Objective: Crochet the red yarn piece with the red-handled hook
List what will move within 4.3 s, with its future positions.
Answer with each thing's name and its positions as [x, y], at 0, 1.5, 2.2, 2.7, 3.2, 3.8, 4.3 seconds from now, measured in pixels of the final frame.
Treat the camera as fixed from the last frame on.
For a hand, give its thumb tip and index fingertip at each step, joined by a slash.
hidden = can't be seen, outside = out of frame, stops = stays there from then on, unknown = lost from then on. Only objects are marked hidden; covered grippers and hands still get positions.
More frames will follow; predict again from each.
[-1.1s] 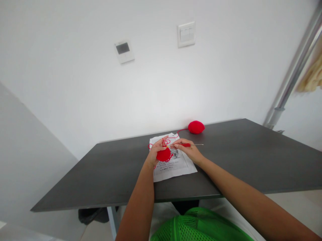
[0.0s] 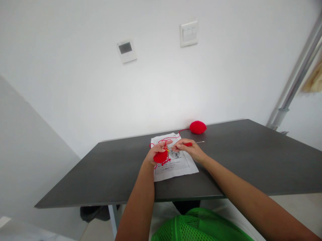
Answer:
red crocheted piece: [161, 157] [161, 159] [163, 159] [167, 155] [166, 156] [164, 158] [165, 159]
left hand: [164, 151]/[172, 141] [166, 154]/[173, 146] [168, 153]/[170, 148] [169, 148]/[169, 146] [170, 150]/[168, 145] [167, 151]/[168, 147] [168, 154]/[169, 148]

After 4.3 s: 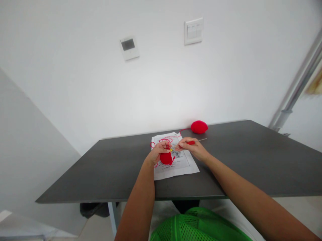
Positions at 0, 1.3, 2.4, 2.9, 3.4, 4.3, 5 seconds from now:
red crocheted piece: [166, 158] [169, 155] stops
red-handled crochet hook: [191, 143] [189, 145] [191, 145] [190, 150] [191, 145] [192, 145] [190, 147]
left hand: [170, 153]/[170, 147] [175, 150]/[173, 137] [173, 146]/[170, 137] stops

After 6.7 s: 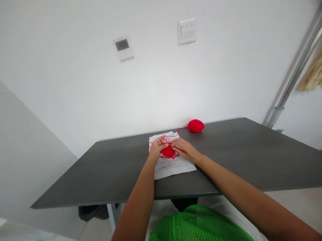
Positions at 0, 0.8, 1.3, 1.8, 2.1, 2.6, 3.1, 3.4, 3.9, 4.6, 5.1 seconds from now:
red-handled crochet hook: [183, 152] [179, 153] [181, 153] [184, 146] [185, 145] [187, 141] [188, 141] [187, 143] [185, 148] [184, 149] [180, 155]
left hand: [169, 144]/[166, 136] [170, 145]/[166, 135] [168, 145]/[166, 134] [167, 145]/[165, 135] [168, 146]/[166, 137] [169, 147]/[167, 138] [170, 148]/[168, 138] [170, 148]/[169, 138] [171, 151]/[171, 137] [172, 147]/[169, 136] [170, 143]/[170, 137]
right hand: [174, 149]/[170, 148] [172, 149]/[169, 150] [172, 149]/[169, 148] [173, 145]/[172, 146] [175, 145]/[174, 147] [176, 143]/[176, 144] [176, 144]/[176, 144] [175, 144]/[174, 145] [174, 149]/[171, 149] stops

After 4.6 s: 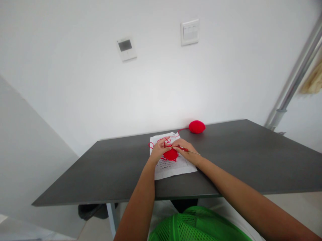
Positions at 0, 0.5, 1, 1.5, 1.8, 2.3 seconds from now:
red-handled crochet hook: [185, 150] [180, 156] [185, 151] [187, 146] [186, 149] [187, 145]

